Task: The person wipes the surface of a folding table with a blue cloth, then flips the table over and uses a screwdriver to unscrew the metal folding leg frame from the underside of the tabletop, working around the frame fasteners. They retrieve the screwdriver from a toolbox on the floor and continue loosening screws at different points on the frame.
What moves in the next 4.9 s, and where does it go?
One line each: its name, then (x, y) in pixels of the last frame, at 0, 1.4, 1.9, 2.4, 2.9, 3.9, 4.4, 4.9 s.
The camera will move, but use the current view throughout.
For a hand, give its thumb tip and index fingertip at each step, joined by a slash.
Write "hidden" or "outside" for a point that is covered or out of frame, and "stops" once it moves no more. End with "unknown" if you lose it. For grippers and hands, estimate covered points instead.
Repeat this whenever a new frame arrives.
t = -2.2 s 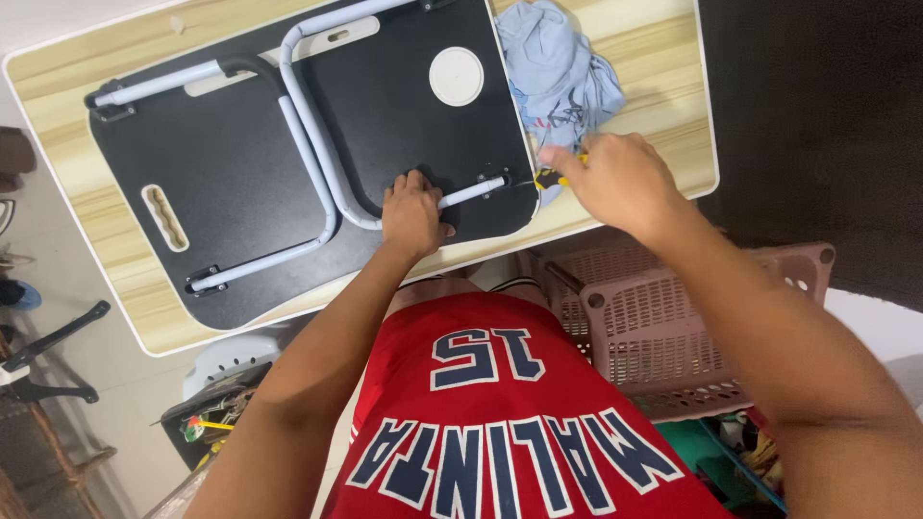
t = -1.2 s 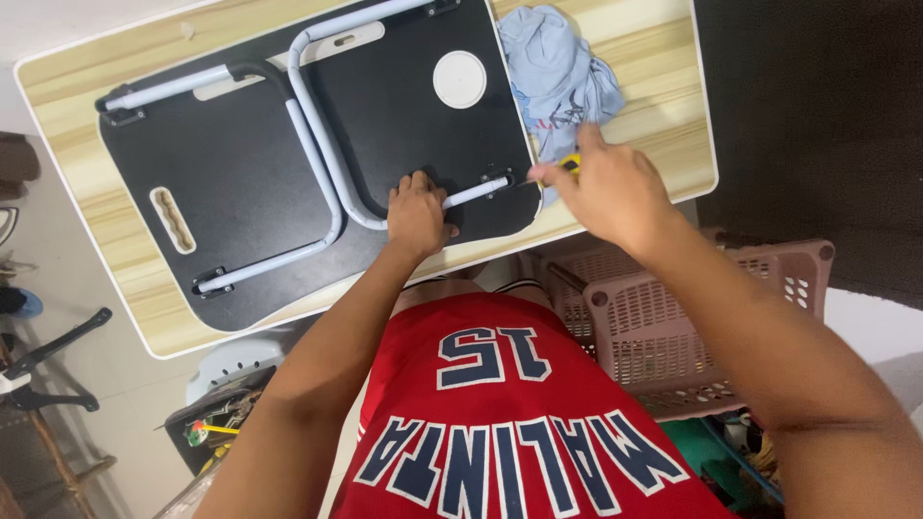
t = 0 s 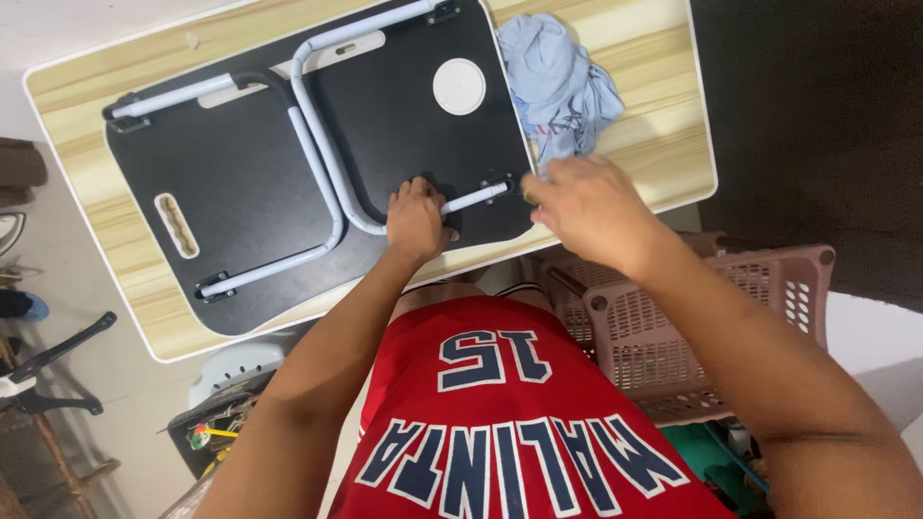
yellow and black screwdriver: (537, 189) (634, 137) (574, 66) outside outside outside outside outside
left hand: (453, 239)/(442, 212) (443, 235)/(437, 207) (442, 211)/(434, 179) (375, 75)/(353, 21) (369, 54)/(347, 0) stops
right hand: (536, 215)/(537, 188) (637, 148)/(654, 112) (583, 71)/(594, 45) outside outside outside outside outside

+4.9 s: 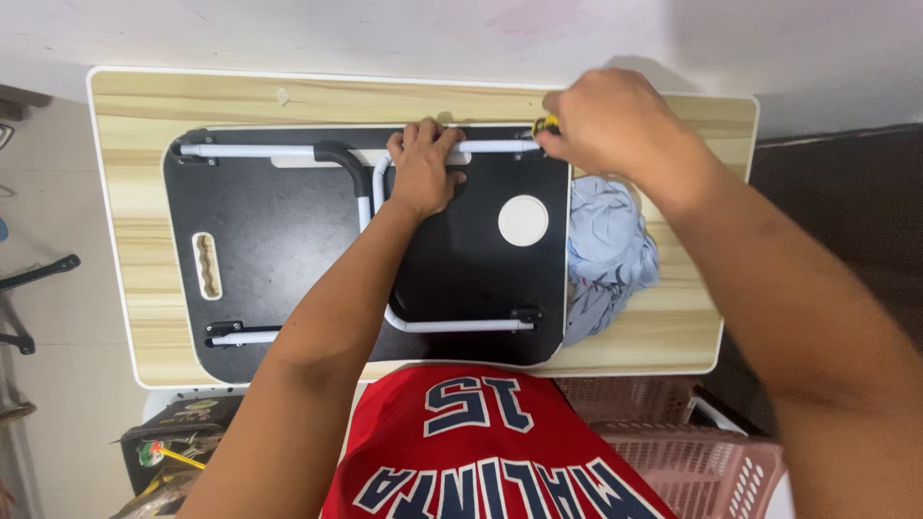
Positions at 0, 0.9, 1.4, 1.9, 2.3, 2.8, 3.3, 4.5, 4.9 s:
yellow and black screwdriver: (547, 127) (558, 95) (552, 130) (546, 113) (548, 98) (549, 96) (559, 90) (545, 99) (549, 90)
left hand: (462, 180)/(463, 140) (463, 181)/(463, 142) (512, 169)/(510, 112) (553, 133)/(554, 86) (551, 120)/(546, 73) (550, 131)/(561, 48) (552, 119)/(552, 56) (552, 120)/(550, 52) (541, 113)/(553, 34)
right hand: (541, 143)/(567, 122) (533, 93)/(588, 101) (557, 152)/(556, 108) (533, 122)/(558, 86) (533, 111)/(567, 71) (535, 104)/(576, 69) (536, 111)/(584, 79) (538, 108)/(547, 79) (537, 114)/(565, 56)

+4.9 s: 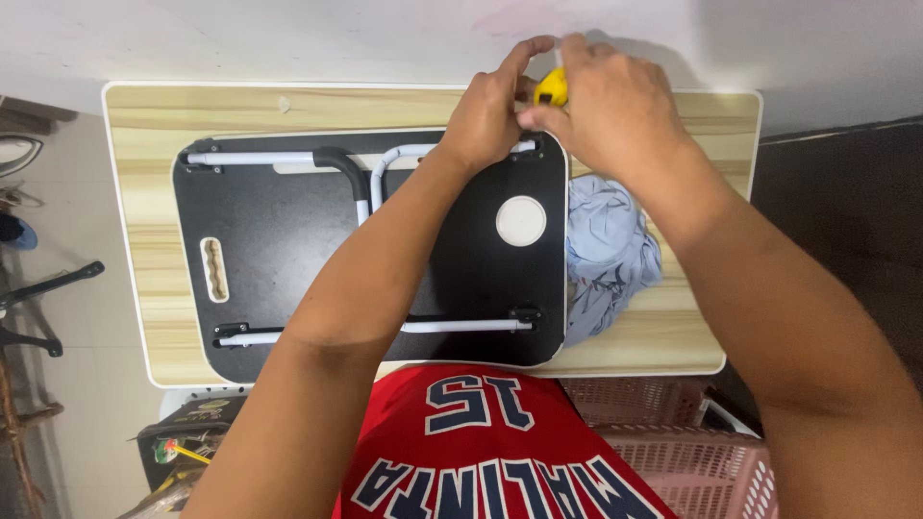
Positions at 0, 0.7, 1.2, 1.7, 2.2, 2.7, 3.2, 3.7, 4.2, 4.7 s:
yellow and black screwdriver: (547, 94) (543, 92) (548, 89) (545, 99) (545, 109) (541, 99) (546, 89) (542, 102) (532, 121) (538, 115)
left hand: (539, 117)/(550, 38) (546, 116)/(545, 49) (541, 124)/(548, 40) (534, 124)/(553, 42) (541, 138)/(551, 44) (541, 128)/(544, 52) (539, 127)/(540, 56) (537, 127)/(540, 41) (545, 137)/(537, 68) (543, 139)/(539, 62)
right hand: (534, 118)/(563, 60) (535, 104)/(554, 74) (533, 100)/(575, 60) (562, 117)/(529, 115) (553, 122)/(544, 71) (536, 106)/(548, 83) (532, 114)/(575, 74) (556, 124)/(536, 67) (537, 121)/(519, 88) (549, 133)/(533, 86)

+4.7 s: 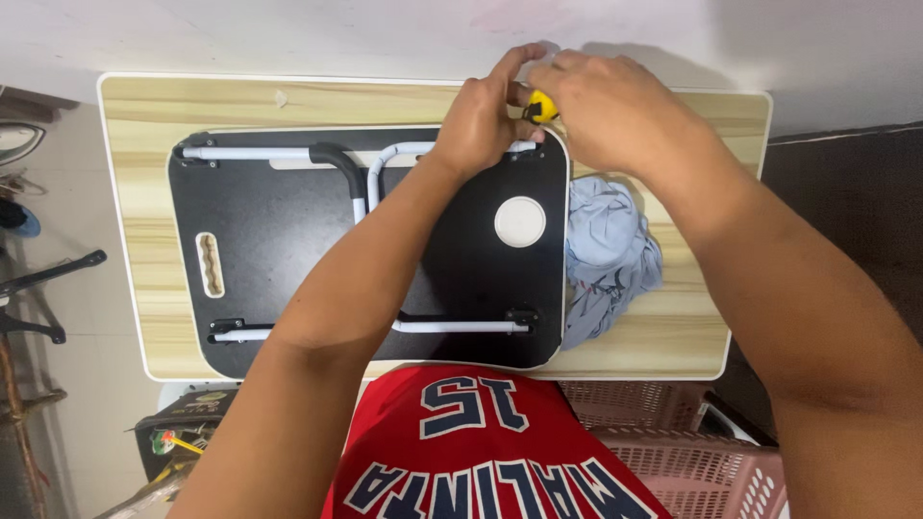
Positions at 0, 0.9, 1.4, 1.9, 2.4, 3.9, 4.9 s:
yellow and black screwdriver: (538, 108) (544, 116) (534, 123) (554, 99) (548, 93) (535, 127) (527, 104)
left hand: (543, 133)/(540, 53) (393, 149)/(404, 129) (412, 157)/(416, 115) (546, 130)/(552, 49) (546, 127)/(541, 55) (535, 138)/(536, 66) (540, 128)/(519, 67)
right hand: (548, 127)/(533, 78) (553, 131)/(558, 95) (568, 125)/(576, 125) (539, 116)/(587, 93) (544, 110)/(558, 62) (530, 144)/(522, 97) (545, 118)/(519, 78)

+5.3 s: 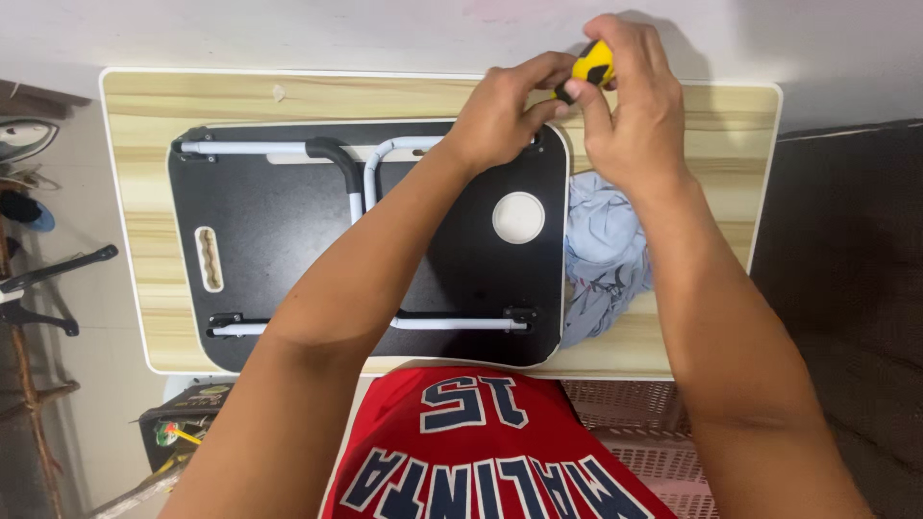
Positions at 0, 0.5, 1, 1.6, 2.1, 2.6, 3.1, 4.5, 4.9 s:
yellow and black screwdriver: (584, 72) (586, 90) (584, 95) (577, 99) (555, 134) (568, 123) (581, 111) (553, 102) (555, 149)
left hand: (563, 112)/(569, 63) (565, 118)/(574, 89) (559, 124)/(571, 92) (557, 135)/(567, 48) (466, 161)/(465, 141) (481, 186)/(460, 144) (484, 191)/(459, 149) (542, 135)/(559, 105) (551, 164)/(564, 135)
right hand: (573, 84)/(591, 41) (578, 100)/(595, 60) (567, 95)/(585, 74) (564, 52)/(566, 62) (566, 71)/(571, 100) (552, 143)/(581, 140) (568, 77)/(584, 79) (530, 126)/(568, 85) (547, 168)/(561, 128)

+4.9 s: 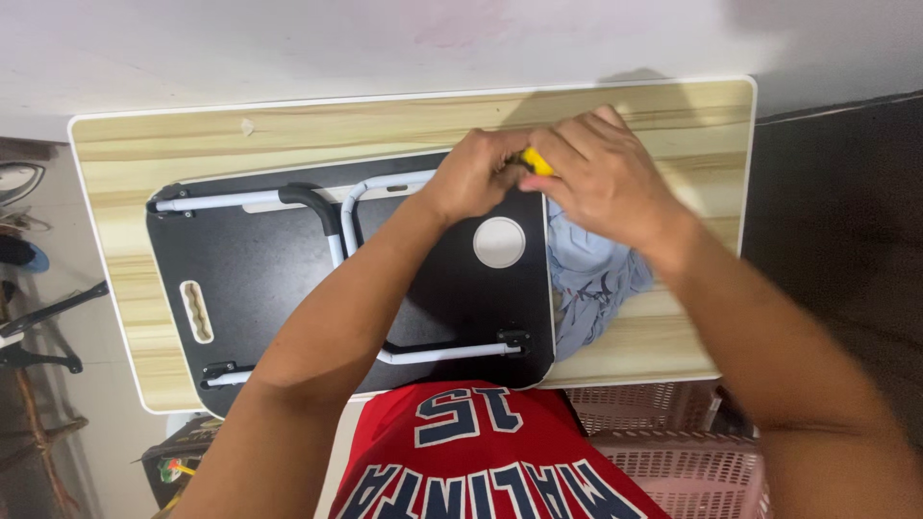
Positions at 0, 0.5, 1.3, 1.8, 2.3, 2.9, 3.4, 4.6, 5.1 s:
yellow and black screwdriver: (532, 160) (539, 136) (549, 138) (529, 149) (527, 145) (530, 139) (533, 133) (532, 131) (551, 110)
left hand: (531, 172)/(542, 143) (530, 156)/(539, 124) (434, 260)/(430, 223) (439, 281)/(433, 240) (434, 281)/(428, 240) (434, 280)/(429, 238) (486, 158)/(481, 133) (459, 197)/(435, 159) (463, 196)/(437, 168)
right hand: (524, 182)/(536, 141) (512, 132)/(537, 108) (538, 138)/(593, 132) (527, 145)/(567, 135) (514, 128)/(550, 110) (522, 147)/(518, 116) (537, 127)/(550, 82) (526, 147)/(520, 100) (538, 129)/(559, 71)

